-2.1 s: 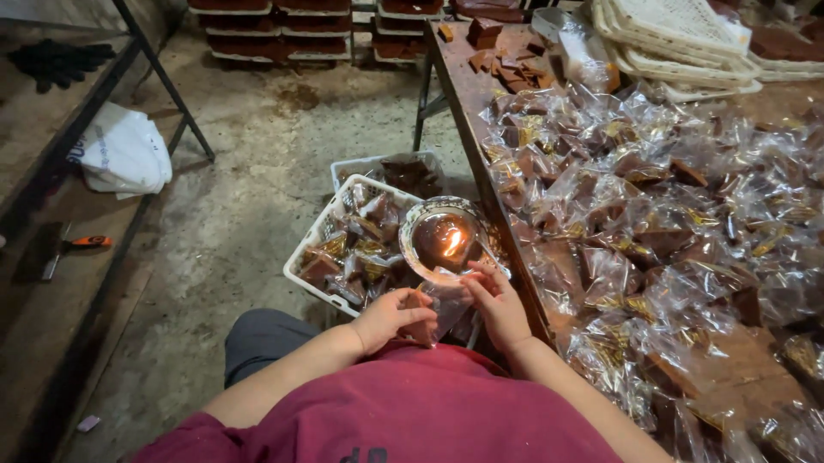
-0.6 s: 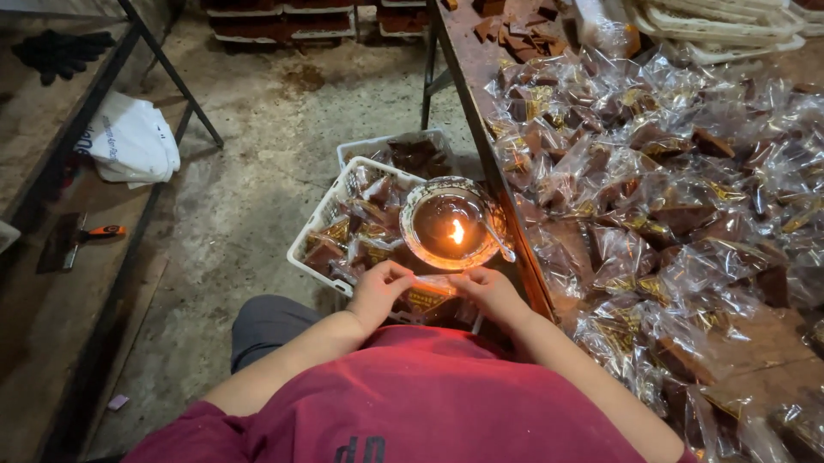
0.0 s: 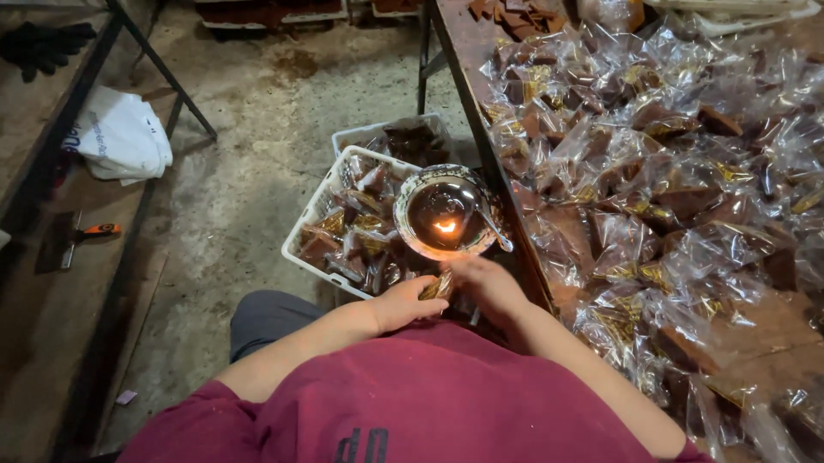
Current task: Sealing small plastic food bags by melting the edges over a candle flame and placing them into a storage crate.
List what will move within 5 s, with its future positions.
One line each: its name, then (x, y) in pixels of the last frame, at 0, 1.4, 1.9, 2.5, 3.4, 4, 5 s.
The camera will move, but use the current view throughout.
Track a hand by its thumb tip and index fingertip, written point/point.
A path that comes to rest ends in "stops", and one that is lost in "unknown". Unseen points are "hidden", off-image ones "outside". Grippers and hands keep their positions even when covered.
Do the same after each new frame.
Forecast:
clear bag with brown sweet and gold label: (436, 288) (435, 280) (368, 247) hidden hidden hidden hidden
clear bag with brown sweet and gold label: (561, 244) (561, 244) (540, 242) (511, 238) (416, 277) (425, 294) (427, 294)
left hand: (446, 306)/(443, 295) (429, 277)/(426, 256) (383, 251)/(359, 239) (430, 300)/(423, 252) (419, 282)/(412, 264) (409, 270)/(432, 263) (422, 282)/(417, 270)
right hand: (449, 266)/(443, 264) (446, 263)/(450, 269) (511, 235)/(513, 227) (500, 232)/(510, 224) (441, 270)/(451, 263) (441, 273)/(450, 279) (437, 281)/(443, 290)

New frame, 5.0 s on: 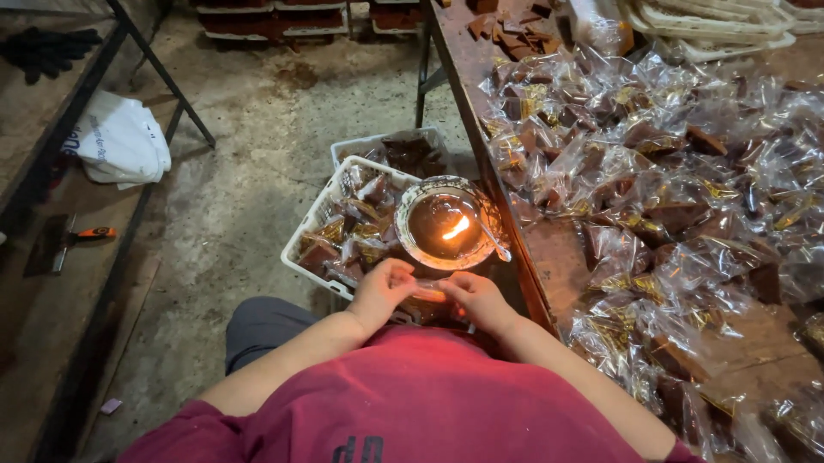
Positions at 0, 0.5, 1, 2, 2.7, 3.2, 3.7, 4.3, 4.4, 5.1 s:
clear bag with brown sweet and gold label: (426, 301) (431, 305) (436, 286) (444, 275) (389, 282) hidden hidden hidden hidden hidden
clear bag with brown sweet and gold label: (617, 260) (617, 260) (617, 260) (617, 260) (617, 260) (617, 260) (594, 246) (575, 241) (530, 257) (420, 305)
left hand: (421, 289)/(416, 277) (443, 319)/(444, 304) (445, 307)/(445, 297) (449, 277)/(454, 290) (391, 268)/(376, 258) (401, 296)/(399, 289) (410, 299)/(408, 291) (410, 294)/(414, 285) (411, 278)/(423, 283) (416, 284)/(424, 286)
right hand: (436, 288)/(442, 297) (438, 288)/(438, 286) (496, 239)/(495, 246) (463, 253)/(458, 256) (445, 274)/(454, 290) (504, 252)/(508, 246) (577, 262)/(590, 233) (586, 246)/(592, 216) (554, 253)/(555, 216) (425, 309)/(430, 287)

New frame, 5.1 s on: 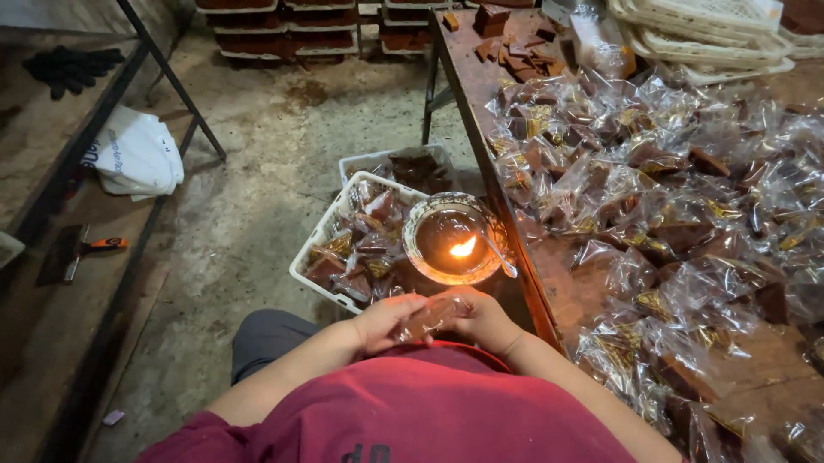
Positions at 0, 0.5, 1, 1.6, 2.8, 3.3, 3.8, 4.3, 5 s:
clear bag with brown sweet and gold label: (429, 318) (426, 295) (431, 292) (428, 299) (433, 315) (439, 318) (445, 309) (440, 286) (429, 318)
left hand: (424, 296)/(432, 299) (426, 303)/(420, 280) (427, 298)/(418, 274) (424, 308)/(416, 276) (431, 298)/(426, 299) (437, 312)/(435, 287) (451, 321)/(446, 315) (441, 282)/(446, 302) (433, 298)/(429, 279)
right hand: (433, 322)/(438, 301) (468, 279)/(468, 289) (460, 279)/(463, 279) (439, 302)/(448, 302) (446, 296)/(461, 261) (447, 292)/(450, 306) (453, 283)/(450, 287) (492, 265)/(481, 266) (438, 299)/(449, 319)

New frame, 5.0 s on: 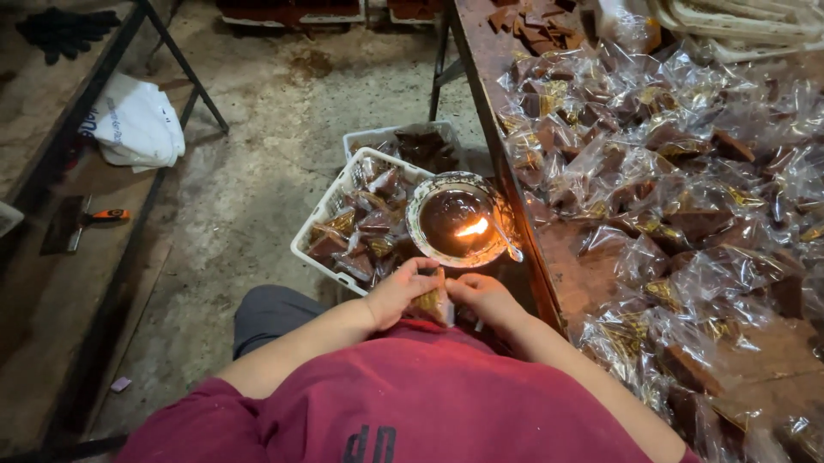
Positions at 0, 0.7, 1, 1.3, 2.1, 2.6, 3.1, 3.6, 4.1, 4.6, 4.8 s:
clear bag with brown sweet and gold label: (433, 301) (371, 251) stops
clear bag with brown sweet and gold label: (605, 243) (605, 243) (606, 252) (594, 245) (432, 291) (437, 301) (433, 301) (439, 298) (443, 283) (453, 269) (456, 289)
left hand: (438, 281)/(434, 262) (418, 286)/(421, 278) (419, 295)/(420, 308) (424, 300)/(415, 316) (431, 293)/(427, 268) (427, 289)/(427, 289) (422, 284)/(420, 285) (450, 319)/(439, 296) (451, 303)/(446, 297) (452, 277)/(450, 292) (449, 297)/(449, 291)
right hand: (443, 283)/(453, 303) (524, 242)/(533, 231) (594, 260)/(622, 242) (610, 245)/(614, 245) (455, 279)/(457, 286) (465, 270)/(471, 247) (456, 286)/(455, 284) (473, 265)/(471, 271) (508, 244)/(498, 242) (477, 255)/(470, 256) (457, 266)/(458, 275)

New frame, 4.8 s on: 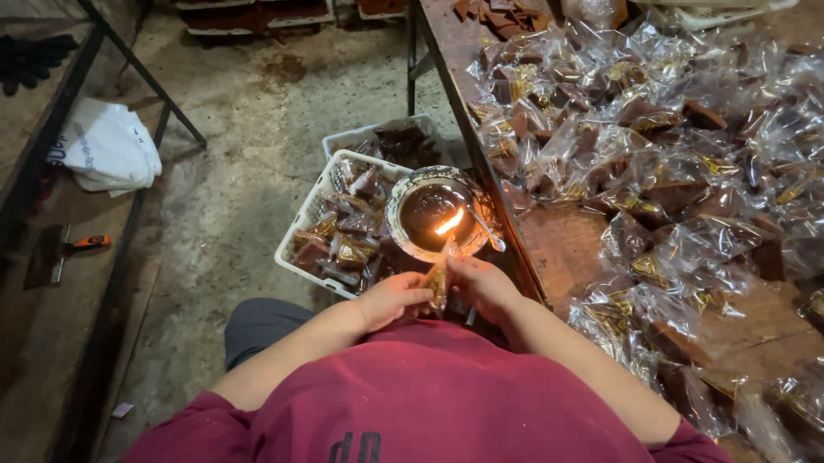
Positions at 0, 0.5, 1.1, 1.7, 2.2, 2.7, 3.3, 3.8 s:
clear bag with brown sweet and gold label: (439, 282) (395, 294) hidden hidden hidden hidden hidden hidden
left hand: (434, 290)/(434, 284) (398, 275)/(387, 262) (333, 290)/(334, 292) (321, 273)/(321, 273) (370, 253)/(345, 230) (417, 306)/(439, 284) (374, 311)/(389, 289) (365, 299)/(377, 289)
right hand: (438, 259)/(440, 268) (438, 281)/(446, 291) (483, 274)/(487, 265) (546, 320)/(562, 291) (543, 320)/(559, 294) (537, 323)/(549, 296) (535, 318)/(544, 291) (535, 317)/(544, 289)

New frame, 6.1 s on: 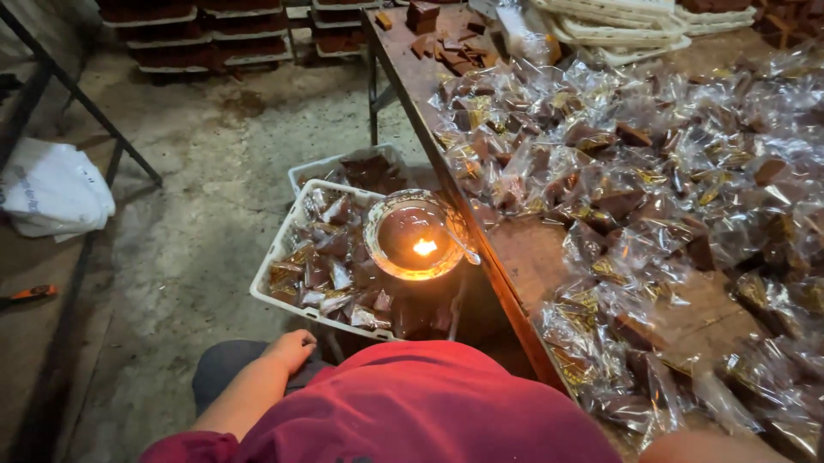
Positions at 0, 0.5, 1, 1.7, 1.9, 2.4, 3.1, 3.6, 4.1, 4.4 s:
clear bag with brown sweet and gold label: hidden hidden hidden hidden hidden hidden (773, 355) (783, 254) (431, 294) (436, 308)
bunch of clear bags of brown sweets: (776, 306) (776, 306) (769, 386) (723, 312) (722, 313) (715, 315) (711, 314) hidden hidden hidden
left hand: (315, 347)/(316, 343) (311, 344)/(312, 340) (311, 349)/(301, 356) (323, 348)/(311, 355) (322, 351)/(311, 355) (318, 347)/(307, 356) (319, 346)/(309, 354) (320, 345)/(310, 352) (315, 354)/(303, 363) (319, 356)/(311, 361)

